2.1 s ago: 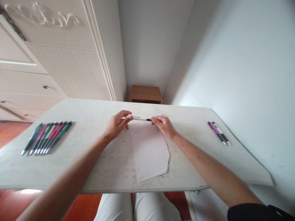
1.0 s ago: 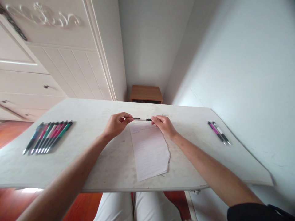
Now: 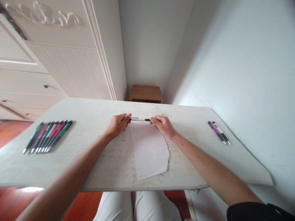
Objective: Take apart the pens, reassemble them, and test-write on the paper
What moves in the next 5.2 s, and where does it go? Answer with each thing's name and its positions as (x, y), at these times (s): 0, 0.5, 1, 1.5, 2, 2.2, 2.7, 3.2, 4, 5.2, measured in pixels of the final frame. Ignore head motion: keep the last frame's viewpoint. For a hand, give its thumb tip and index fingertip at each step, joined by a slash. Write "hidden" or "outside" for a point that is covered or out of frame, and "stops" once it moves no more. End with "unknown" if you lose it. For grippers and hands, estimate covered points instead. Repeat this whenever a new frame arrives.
white pen barrel with black clip: (137, 119) (138, 116) (136, 116) (136, 116) (135, 115) (134, 115) (133, 114) (132, 113) (132, 113) (135, 116)
black pen grip section: (148, 120) (150, 118) (149, 118) (150, 116) (151, 115) (152, 114) (155, 112) (163, 107) (163, 118) hidden
left hand: (131, 113)/(129, 125) (134, 118)/(132, 114) (129, 112)/(128, 121) (128, 111)/(127, 120) (131, 111)/(129, 120) (130, 111)/(128, 119) (129, 111)/(127, 118) (128, 110)/(127, 117) (128, 110)/(126, 118) (130, 112)/(128, 121)
right hand: (150, 118)/(151, 125) (152, 116)/(153, 124) (152, 116)/(152, 123) (151, 119)/(152, 116) (152, 118)/(155, 115) (153, 117)/(156, 114) (158, 114)/(159, 110) (167, 108)/(167, 105) (165, 120)/(165, 118) (151, 121)/(149, 120)

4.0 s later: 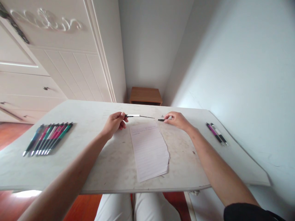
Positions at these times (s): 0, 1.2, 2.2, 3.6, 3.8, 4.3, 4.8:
white pen barrel with black clip: (133, 115) (135, 118) (135, 129) (131, 127) (131, 127) (131, 128) (132, 129)
thin pen ink refill: (146, 117) (146, 120) (144, 128) (142, 125) (142, 125) (143, 126) (143, 128)
left hand: (129, 112)/(127, 120) (130, 114)/(129, 123) (143, 132)/(142, 130) (136, 128)/(137, 130) (136, 128)/(137, 130) (137, 128)/(138, 130) (139, 129)/(140, 130)
right hand: (164, 121)/(164, 120) (151, 123)/(149, 122) (147, 129)/(146, 128) (162, 122)/(160, 121) (162, 123)/(159, 122) (157, 121)/(155, 116) (147, 130)/(146, 128)

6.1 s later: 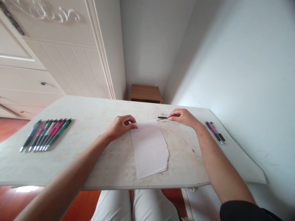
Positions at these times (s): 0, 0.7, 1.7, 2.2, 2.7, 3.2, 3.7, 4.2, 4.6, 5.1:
white pen barrel with black clip: (129, 123) (130, 124) (138, 126) (137, 126) (133, 124) (132, 125) stops
left hand: (138, 126)/(135, 125) (135, 125)/(138, 124) (141, 127)/(141, 127) (139, 126)/(140, 125) (137, 125)/(137, 124) (132, 119)/(133, 118) (116, 113)/(114, 119) (119, 116)/(120, 119) (129, 117)/(129, 120) (128, 126)/(129, 122)
right hand: (169, 118)/(169, 118) (168, 119)/(167, 119) (145, 129)/(139, 127) (145, 131)/(139, 127) (147, 129)/(140, 122) (155, 120)/(150, 114) (170, 109)/(169, 113) (170, 110)/(170, 115) (168, 109)/(167, 114) (145, 132)/(142, 131)

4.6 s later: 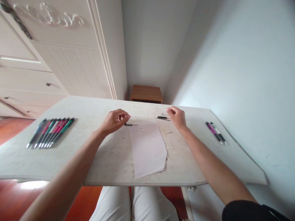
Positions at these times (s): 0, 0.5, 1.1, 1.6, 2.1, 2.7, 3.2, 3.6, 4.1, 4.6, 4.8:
white pen barrel with black clip: (131, 125) (131, 124) (133, 122) (138, 122) (138, 123) (137, 121) (132, 121) (133, 121) (133, 121) (135, 119) (135, 119)
left hand: (129, 116)/(129, 119) (128, 125)/(129, 122) (127, 121)/(131, 123) (132, 123)/(135, 124) (134, 124)/(136, 125) (134, 122)/(136, 123) (130, 120)/(131, 121) (130, 121)/(130, 120) (131, 120)/(131, 119) (138, 117)/(139, 117) (148, 116)/(148, 117)
right hand: (167, 109)/(167, 114) (144, 131)/(141, 130) (144, 127)/(143, 128) (146, 122)/(146, 121) (146, 123)/(144, 123) (152, 117)/(150, 116) (168, 112)/(167, 113) (171, 122)/(172, 122) (170, 132)/(170, 132) (170, 128)/(169, 129) (171, 118)/(171, 119)

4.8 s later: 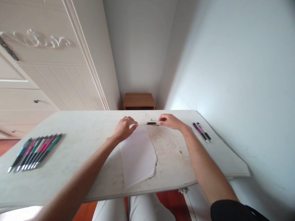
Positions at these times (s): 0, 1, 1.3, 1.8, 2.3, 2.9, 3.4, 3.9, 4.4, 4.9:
thin pen ink refill: (153, 125) (153, 125) (152, 125) (148, 125) (130, 123) (123, 134) (126, 133) stops
left hand: (137, 124)/(138, 124) (143, 124)/(143, 126) (143, 123)/(143, 126) (140, 124)/(140, 126) (120, 126)/(121, 126) (116, 134)/(117, 135) (117, 134)/(118, 136) (118, 134)/(118, 136) (120, 134)/(119, 136) (121, 135)/(121, 137)
right hand: (159, 123)/(160, 124) (162, 114)/(163, 115) (162, 115)/(162, 115) (162, 115)/(161, 116) (159, 116)/(160, 116) (143, 131)/(142, 127) (143, 133)/(140, 130) (142, 132)/(139, 130) (141, 133)/(138, 130) (140, 134)/(137, 131)

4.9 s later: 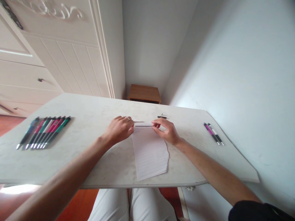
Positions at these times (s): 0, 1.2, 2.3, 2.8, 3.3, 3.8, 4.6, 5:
white pen barrel with black clip: (136, 122) (136, 122) (133, 119) (138, 120) (143, 122) stops
thin pen ink refill: (144, 126) (145, 127) (157, 117) (154, 120) (153, 123) stops
left hand: (132, 125)/(131, 127) (134, 126)/(133, 128) (131, 119)/(131, 118) (133, 120)/(133, 120) (138, 123)/(138, 123) stops
right hand: (154, 127)/(151, 124) (152, 128)/(149, 124) (162, 118)/(161, 114) (161, 120)/(159, 116) (156, 124)/(155, 120) stops

